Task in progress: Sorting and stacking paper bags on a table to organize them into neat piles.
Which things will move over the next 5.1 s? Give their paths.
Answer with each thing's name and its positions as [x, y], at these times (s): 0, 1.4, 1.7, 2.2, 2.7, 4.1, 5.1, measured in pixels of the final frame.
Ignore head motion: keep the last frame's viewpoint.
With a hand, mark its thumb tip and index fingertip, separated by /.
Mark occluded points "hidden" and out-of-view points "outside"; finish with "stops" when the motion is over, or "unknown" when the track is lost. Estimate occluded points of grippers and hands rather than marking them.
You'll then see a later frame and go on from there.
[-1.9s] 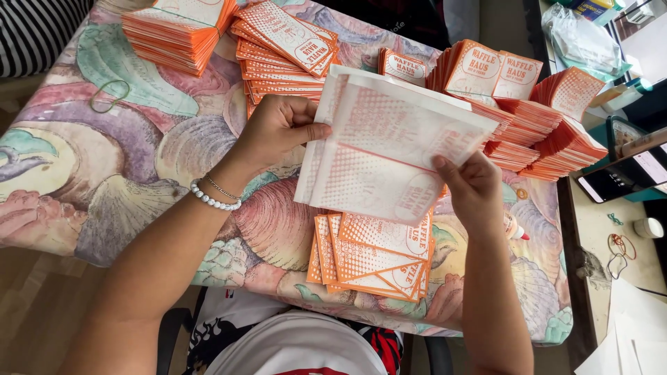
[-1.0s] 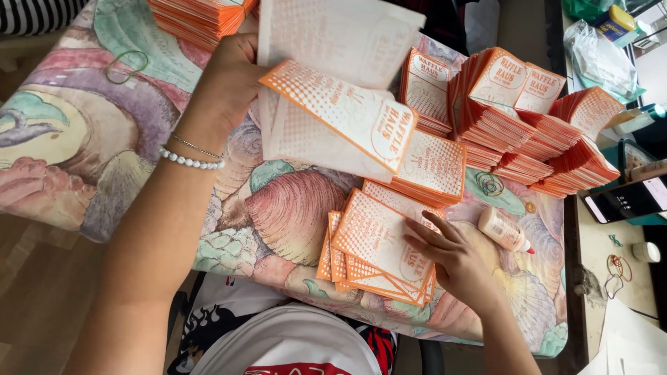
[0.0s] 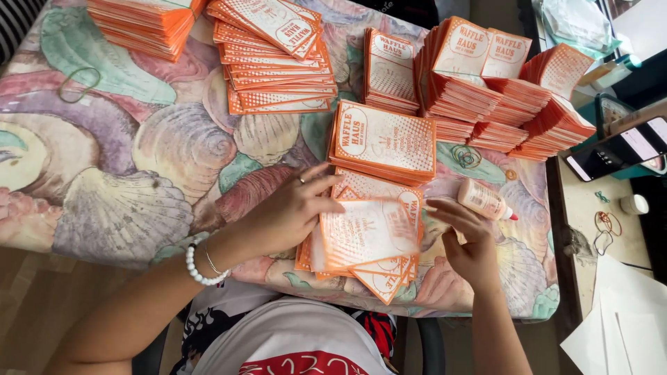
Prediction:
bunch of orange and white paper bags: [365, 242] [359, 227] [386, 191] [383, 189] [377, 191] [421, 191] [432, 198]
left hand: [312, 214]/[341, 216] [328, 244]/[275, 171] [348, 223]/[317, 142] [354, 223]/[352, 163] [357, 218]/[357, 171] [309, 198]/[315, 196] [286, 188]/[293, 182]
right hand: [438, 230]/[423, 215] [374, 222]/[373, 166] [395, 207]/[426, 165] [384, 233]/[410, 194] [371, 232]/[391, 200] [424, 205]/[439, 193] [451, 199]/[467, 186]

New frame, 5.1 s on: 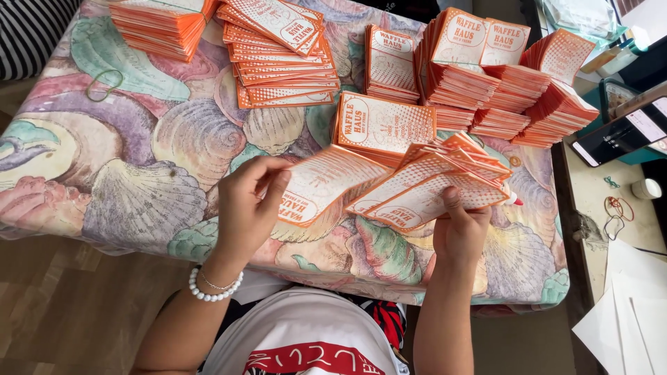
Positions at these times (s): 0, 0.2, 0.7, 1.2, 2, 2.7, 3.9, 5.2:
bunch of orange and white paper bags: [432, 185] [420, 184] [390, 180] [375, 186] [382, 186] [379, 180] [381, 187] [369, 229]
left hand: [289, 174]/[296, 168] [298, 188]/[305, 186] [334, 194]/[328, 189] [355, 215]/[332, 148] [356, 214]/[354, 167] [348, 210]/[346, 186] [352, 172]/[366, 163] [327, 261]/[341, 209]
right hand: [450, 184]/[465, 171] [432, 185]/[449, 171] [416, 189]/[421, 179] [377, 208]/[394, 180] [440, 225]/[449, 149] [395, 212]/[428, 154] [395, 213]/[430, 170] [344, 200]/[338, 191]

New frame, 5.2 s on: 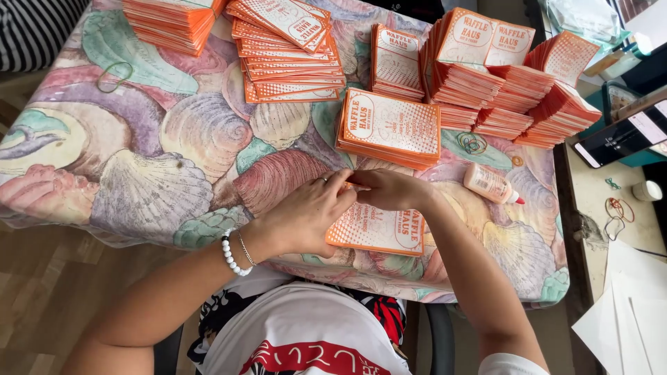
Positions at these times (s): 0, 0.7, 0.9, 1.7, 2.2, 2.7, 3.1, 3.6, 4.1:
bunch of orange and white paper bags: [375, 224] [370, 217] [368, 219] [374, 218] [371, 218] [373, 219] [375, 224] [378, 178] [373, 184]
left hand: [332, 255]/[348, 204] [328, 251]/[341, 205] [364, 272]/[364, 204] [354, 230]/[354, 192] [364, 247]/[354, 192] [361, 258]/[349, 206] [357, 259]/[353, 204] [355, 193]/[351, 148] [333, 184]/[351, 189]
right hand: [351, 196]/[344, 186] [358, 256]/[353, 181] [357, 260]/[356, 188] [341, 232]/[358, 185] [361, 247]/[382, 190] [369, 244]/[372, 182] [369, 211]/[368, 193] [369, 199]/[388, 165] [395, 183]/[386, 166]

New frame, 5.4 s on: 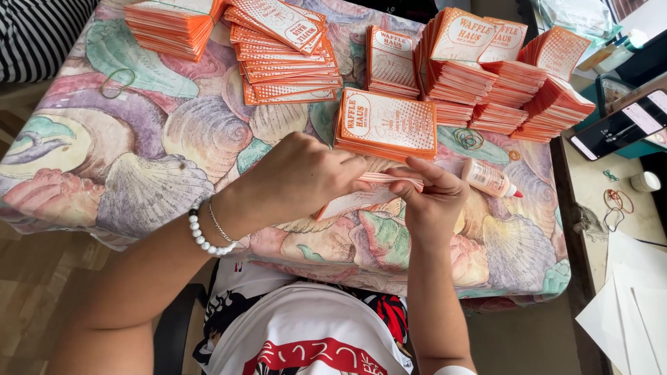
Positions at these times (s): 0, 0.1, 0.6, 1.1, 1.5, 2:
bunch of orange and white paper bags: [370, 190] [370, 195] [360, 194] [374, 214] [375, 212] [371, 209]
left hand: [369, 191]/[355, 174] [366, 193]/[350, 181] [327, 171]/[311, 198] [330, 246]/[355, 188] [332, 246]/[355, 190] [334, 246]/[345, 197]
right hand: [388, 187]/[409, 162] [390, 194]/[411, 161] [377, 199]/[377, 172] [377, 200]/[372, 183] [371, 249]/[358, 172] [368, 239]/[355, 172]

